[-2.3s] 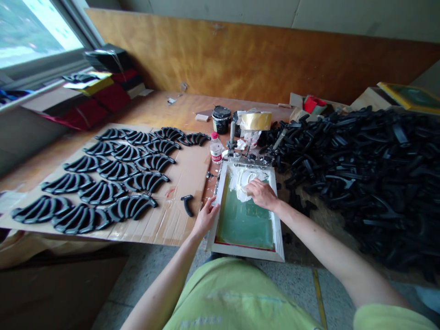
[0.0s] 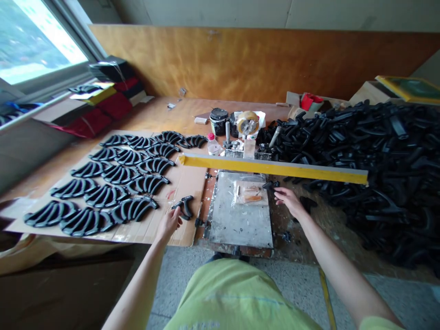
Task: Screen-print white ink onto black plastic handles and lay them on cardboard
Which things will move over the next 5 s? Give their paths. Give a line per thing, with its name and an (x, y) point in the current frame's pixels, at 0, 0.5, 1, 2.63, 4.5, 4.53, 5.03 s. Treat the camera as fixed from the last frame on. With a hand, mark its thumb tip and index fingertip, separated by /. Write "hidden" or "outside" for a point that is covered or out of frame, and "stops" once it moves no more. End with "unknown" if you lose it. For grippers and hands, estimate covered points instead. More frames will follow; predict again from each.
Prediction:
screen printing frame with green mesh: (258, 168) (257, 165) (250, 208) (258, 173) (249, 208) (248, 209) (245, 208)
small wooden squeegee: (250, 148) (250, 148) (250, 148) (250, 148) (250, 148) (250, 148) (244, 184)
black plastic handle: (271, 188) (247, 192) hidden (171, 215) stops
right hand: (275, 192)/(274, 189) (248, 196)/(247, 187) (281, 177)/(278, 171) (274, 177)/(274, 173) (279, 173)/(276, 166) (279, 173)/(276, 166) (250, 187)/(246, 188)

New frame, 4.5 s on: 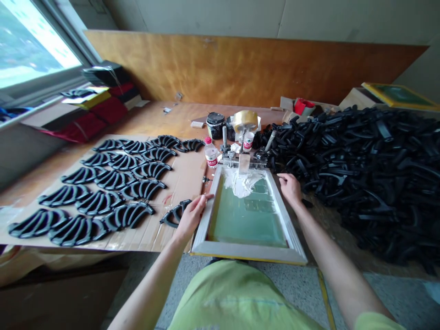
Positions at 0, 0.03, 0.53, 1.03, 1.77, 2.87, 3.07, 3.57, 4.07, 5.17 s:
screen printing frame with green mesh: (247, 211) (245, 212) (243, 210) (243, 211) (254, 171) (254, 170) (254, 170) (249, 200) (243, 212) (254, 193)
small wooden squeegee: (244, 163) (244, 163) (240, 186) (239, 195) (246, 155) (246, 155) (246, 155) (246, 155) (242, 180) (245, 151)
black plastic handle: hidden hidden hidden hidden (246, 194) (169, 218) (162, 229) stops
black plastic handle: hidden hidden hidden hidden hidden (272, 189) (248, 194) hidden hidden hidden
left hand: (207, 197)/(212, 193) (209, 202)/(212, 196) (215, 209)/(212, 202) (215, 210)/(212, 202) (199, 168)/(207, 164) (175, 213)/(179, 224) (191, 184)/(198, 187) (201, 183)/(213, 185) (214, 208)/(213, 201) (203, 179)/(211, 179)
right hand: (275, 175)/(271, 168) (275, 175)/(271, 168) (247, 190)/(243, 190) (248, 198)/(240, 198) (258, 191)/(257, 187) (275, 192)/(273, 188) (254, 197)/(249, 195) unknown

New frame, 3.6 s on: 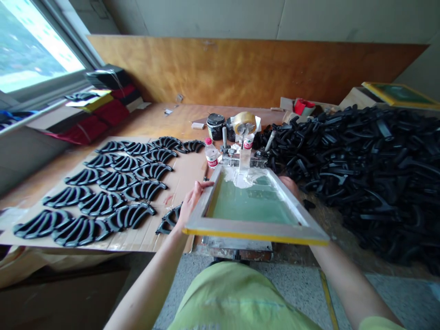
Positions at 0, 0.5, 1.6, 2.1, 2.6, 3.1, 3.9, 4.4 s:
screen printing frame with green mesh: (249, 201) (244, 212) (254, 194) (266, 159) stops
small wooden squeegee: (245, 159) (242, 181) (246, 152) stops
black plastic handle: (163, 228) (163, 228) (163, 228) (163, 228) (163, 228) (163, 228) (157, 228) (155, 222)
black plastic handle: hidden hidden hidden (241, 195) (157, 245) (154, 240) (151, 237) (150, 233)
left hand: (201, 183)/(213, 185) (215, 209)/(213, 202) (203, 180)/(211, 179) (221, 198)/(227, 200) (158, 241)/(167, 246) (168, 238)/(169, 235) (169, 229)/(168, 226) (162, 229)/(169, 225)

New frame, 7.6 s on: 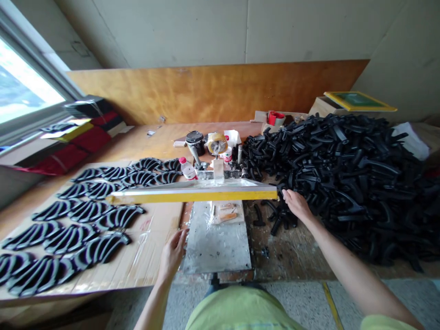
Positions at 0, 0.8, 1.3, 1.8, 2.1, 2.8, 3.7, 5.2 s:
screen printing frame with green mesh: (206, 192) (206, 192) (206, 192) (215, 184) (214, 228) (219, 230) (216, 184) (213, 225)
small wooden squeegee: (219, 170) (219, 170) (219, 170) (219, 170) (219, 170) (211, 211) (176, 183) (176, 183)
black plastic handle: hidden (268, 207) (220, 211) (214, 214) hidden hidden (147, 241) (147, 241)
left hand: (188, 232)/(190, 232) (177, 235)/(181, 233) (179, 220)/(184, 218) (160, 187)/(174, 184) (167, 219)/(180, 216) (188, 230)/(189, 223) (158, 187)/(173, 183) (165, 213)/(181, 211)
right hand: (283, 191)/(283, 199) (274, 209)/(271, 205) (221, 210)/(213, 205) (213, 223)/(208, 212) (246, 190)/(243, 183) (224, 212)/(221, 215) (238, 200)/(238, 191) (246, 196)/(243, 196)

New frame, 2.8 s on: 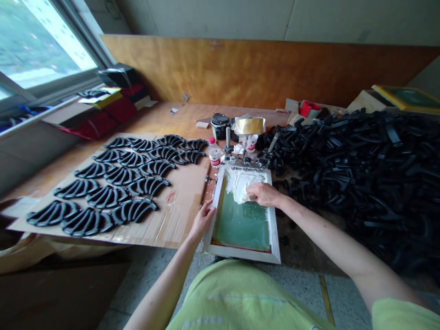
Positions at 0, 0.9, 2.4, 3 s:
screen printing frame with green mesh: (243, 213) (255, 167) (247, 206) (242, 211)
small wooden squeegee: (249, 193) (251, 156) (251, 156) (244, 195)
left hand: (215, 208)/(214, 202) (203, 161)/(212, 160) (206, 187)/(215, 188) (215, 207)/(213, 200)
right hand: (251, 197)/(248, 199) (265, 188)/(264, 180) (275, 185)/(270, 185) (250, 196)/(246, 198)

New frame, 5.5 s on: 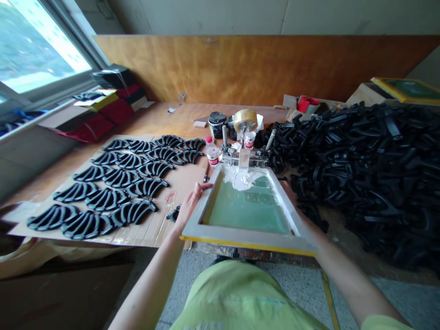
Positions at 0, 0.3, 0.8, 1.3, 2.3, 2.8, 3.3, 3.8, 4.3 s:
screen printing frame with green mesh: (244, 204) (241, 211) (241, 211) (243, 212) (249, 169) (249, 169) (245, 206) (242, 209) (242, 210)
small wooden squeegee: (244, 159) (242, 167) (243, 188) (244, 164) (248, 154) (248, 154) (248, 154) (240, 187) (244, 197)
left hand: (201, 185)/(212, 186) (213, 208)/(210, 199) (213, 208)/(211, 201) (209, 201)/(210, 194) (174, 226)/(183, 232) (188, 193)/(191, 202) (200, 190)/(209, 191) (214, 212)/(212, 204) (214, 212)/(212, 204)

